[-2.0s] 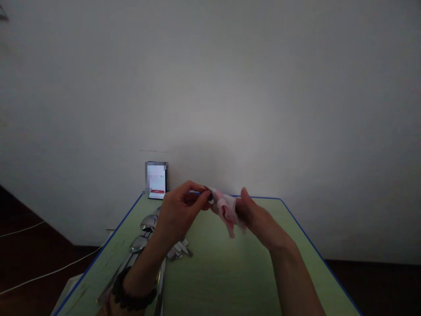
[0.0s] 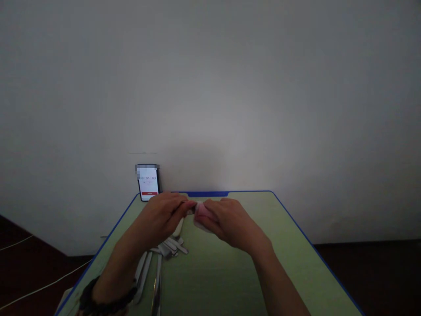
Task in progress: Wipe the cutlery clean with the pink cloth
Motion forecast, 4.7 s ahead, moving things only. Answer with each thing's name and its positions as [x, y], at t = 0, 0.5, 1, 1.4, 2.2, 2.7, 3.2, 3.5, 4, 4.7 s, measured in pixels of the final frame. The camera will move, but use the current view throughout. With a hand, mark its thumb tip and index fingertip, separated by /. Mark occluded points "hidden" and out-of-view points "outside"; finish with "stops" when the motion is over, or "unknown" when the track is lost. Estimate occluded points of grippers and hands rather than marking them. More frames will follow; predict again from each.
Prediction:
pink and white cloth: [204, 216] [209, 231] [221, 232] [221, 250] [231, 242] [222, 226] [217, 221] [213, 218] [215, 229] [213, 239]
white-handled fork: [196, 210] [198, 213] [201, 217] [206, 224] [206, 221] [207, 217] [205, 211] [202, 206] [207, 218] [204, 227]
left hand: [194, 202]/[187, 215] [200, 208]/[192, 222] [186, 201]/[180, 216] [202, 217]/[191, 224] [190, 204]/[188, 214] [198, 212]/[193, 222] [202, 204]/[200, 215] [203, 203]/[198, 217] [205, 214]/[197, 225] [202, 224]/[196, 236]
right hand: [198, 217]/[205, 216] [198, 224]/[207, 230] [214, 233]/[222, 235] [201, 229]/[203, 245] [215, 236]/[220, 239] [209, 222]/[219, 226] [213, 217]/[212, 220] [211, 207]/[206, 217] [206, 225]/[218, 234] [205, 235]/[217, 238]

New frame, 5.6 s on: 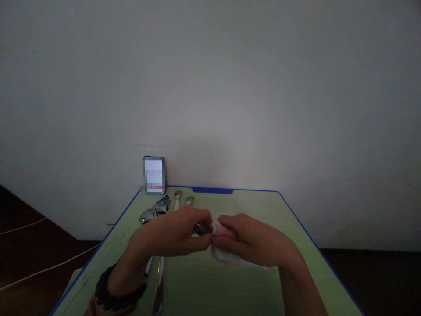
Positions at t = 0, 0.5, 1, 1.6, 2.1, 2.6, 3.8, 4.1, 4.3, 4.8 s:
pink and white cloth: [227, 244] [237, 244] [229, 252] [239, 254] [246, 251] [231, 251] [245, 242] [234, 218] [240, 204] [226, 230]
white-handled fork: [212, 229] [211, 230] [213, 234] [215, 237] [214, 231] [214, 232] [225, 217] [233, 194] [248, 179] [217, 204]
left hand: [210, 237]/[209, 238] [200, 234]/[199, 230] [211, 242]/[210, 242] [212, 241]/[215, 234] [207, 234]/[200, 235] [216, 239]/[209, 239] [209, 210]/[217, 199] [210, 199]/[214, 191] [214, 201]/[211, 203] [209, 189]/[208, 194]
right hand: [216, 240]/[228, 243] [227, 243]/[232, 243] [217, 249]/[225, 248] [220, 245]/[230, 255] [231, 247]/[238, 248] [215, 251]/[225, 247] [226, 229]/[237, 235] [226, 198]/[230, 214] [246, 178]/[239, 192] [212, 214]/[222, 223]

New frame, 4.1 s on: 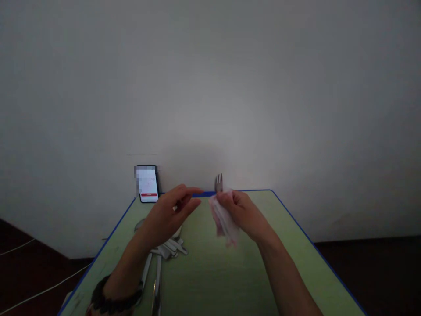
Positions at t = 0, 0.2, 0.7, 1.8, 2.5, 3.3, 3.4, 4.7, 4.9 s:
pink and white cloth: [223, 218] [229, 204] [216, 230] [227, 193] [222, 204] [221, 194] [234, 185] [218, 218] [216, 223]
white-handled fork: [221, 195] [235, 180] [208, 206] [203, 191] [203, 199] [201, 202] [200, 209] [197, 212] [199, 215]
left hand: [200, 201]/[204, 194] [204, 203]/[203, 206] [198, 192]/[198, 197] [199, 190]/[197, 208] [206, 202]/[205, 207] [202, 204]/[199, 220] [202, 210]/[197, 228] [197, 211]/[193, 229] [197, 215]/[194, 231]
right hand: [214, 199]/[220, 214] [232, 179]/[227, 193] [202, 216]/[213, 224] [240, 175]/[227, 173] [220, 191]/[219, 189] [224, 192]/[224, 188] [233, 188]/[229, 183] [230, 244]/[212, 208] [215, 219]/[207, 204]

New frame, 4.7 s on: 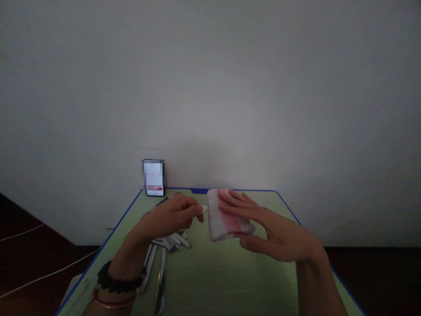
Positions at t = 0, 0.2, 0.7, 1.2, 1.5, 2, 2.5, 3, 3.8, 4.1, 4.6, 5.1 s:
pink and white cloth: [227, 215] [225, 220] [233, 231] [225, 239] [234, 242] [252, 246] [230, 197] [257, 189] [221, 188] [224, 190] [232, 186] [219, 193]
white-handled fork: [205, 208] [207, 211] [210, 219] [206, 223] [211, 225] [215, 231] [213, 205] [208, 204] [208, 198] [209, 201] [209, 193] [214, 192]
left hand: [206, 207]/[201, 224] [206, 211]/[202, 227] [209, 219]/[203, 235] [207, 221]/[200, 237] [214, 224]/[204, 238] [212, 236]/[200, 245] [217, 208]/[211, 222] [205, 208]/[195, 226] [209, 200]/[208, 210] [209, 204]/[204, 215] [206, 197]/[202, 206] [216, 200]/[217, 215]
right hand: [240, 241]/[221, 205] [224, 216]/[216, 200] [225, 209]/[222, 205] [208, 215]/[206, 214] [217, 235]/[217, 225] [233, 226]/[241, 239] [226, 183]/[223, 186] [254, 178]/[244, 180] [228, 177]/[218, 175] [219, 188]/[217, 192] [236, 174]/[219, 180] [230, 180]/[212, 176]

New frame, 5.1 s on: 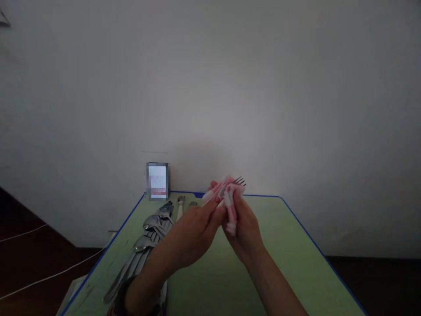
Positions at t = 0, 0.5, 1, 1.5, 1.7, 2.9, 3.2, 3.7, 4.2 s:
pink and white cloth: [227, 200] [231, 206] [224, 205] [217, 205] [218, 205] [236, 196] [240, 194] [239, 193] hidden
white-handled fork: [222, 198] [212, 187] [200, 184] [197, 182] [198, 181] [226, 209] [224, 213] [228, 208] [222, 201]
left hand: [224, 207]/[225, 222] [222, 204]/[212, 209] [204, 200]/[199, 198] [204, 193]/[197, 200] [203, 193]/[195, 201] [230, 214]/[229, 226] [225, 221]/[218, 233] [232, 212]/[226, 230] [220, 206]/[216, 219]
right hand: [238, 187]/[219, 182] [249, 184]/[219, 187] [237, 191]/[227, 185] [218, 205]/[213, 191] [218, 203]/[212, 193] [235, 192]/[228, 194] [239, 188]/[229, 190] [242, 186]/[230, 198] unknown

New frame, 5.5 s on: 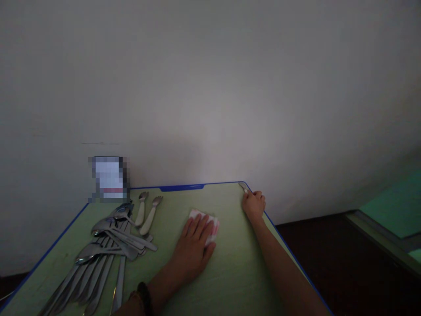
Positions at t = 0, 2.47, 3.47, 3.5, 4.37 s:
pink and white cloth: [205, 225] [190, 192] stops
white-handled fork: [151, 216] [179, 188] [186, 192] [186, 192] [184, 197]
left hand: [214, 244]/[214, 222] [180, 201]/[181, 212] [185, 203]/[187, 216] [185, 204]/[187, 217] [182, 207]/[184, 221]
right hand: [246, 192]/[248, 191] [199, 189]/[190, 190] [196, 189]/[191, 192] [195, 188]/[190, 192] [200, 183]/[187, 185]

